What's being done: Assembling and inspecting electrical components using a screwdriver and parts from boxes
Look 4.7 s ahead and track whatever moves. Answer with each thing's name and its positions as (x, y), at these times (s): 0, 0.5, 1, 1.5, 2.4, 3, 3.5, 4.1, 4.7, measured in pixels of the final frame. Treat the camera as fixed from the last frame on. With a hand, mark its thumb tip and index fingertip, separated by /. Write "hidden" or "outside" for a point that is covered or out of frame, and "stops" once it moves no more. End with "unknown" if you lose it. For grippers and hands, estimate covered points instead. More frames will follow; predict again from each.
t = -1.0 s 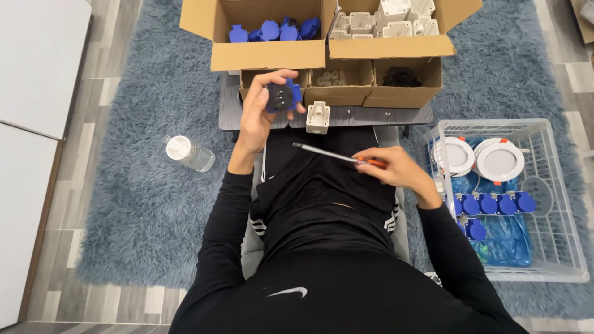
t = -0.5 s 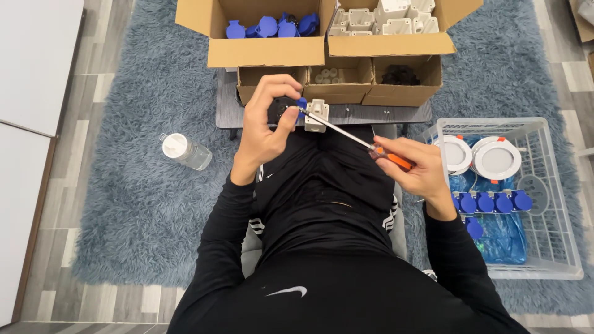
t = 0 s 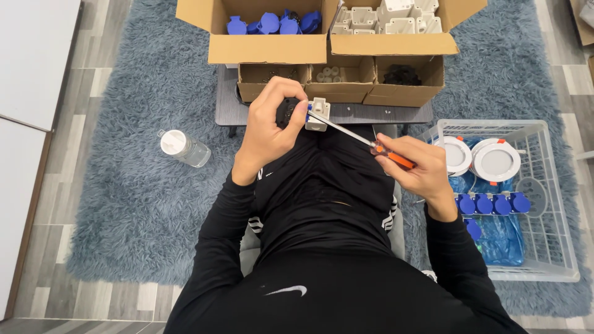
blue and black electrical socket: (291, 112) (291, 113) (289, 111) (286, 107) (281, 104) stops
orange-handled screwdriver: (360, 139) (361, 139) (347, 141) (343, 144) (341, 143) (332, 150) (333, 146) (332, 151) (332, 151)
left hand: (307, 102)/(308, 102) (308, 103)/(307, 106) (305, 98)/(301, 110) (303, 91)/(299, 103) (301, 90)/(295, 102) stops
right hand: (377, 155)/(378, 138) (378, 154)/(380, 139) (360, 158)/(358, 142) (361, 158)/(354, 144) (353, 159)/(352, 143) (349, 166)/(341, 159) (344, 164)/(344, 150) (347, 168)/(342, 157) (347, 165)/(341, 157)

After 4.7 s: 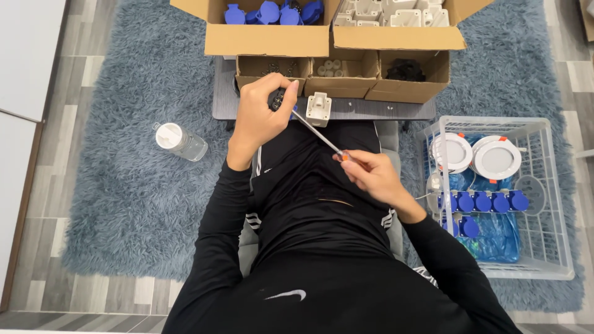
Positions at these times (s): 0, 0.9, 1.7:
right hand: (347, 160)/(340, 152) (350, 155)/(352, 142) (338, 156)/(342, 143)

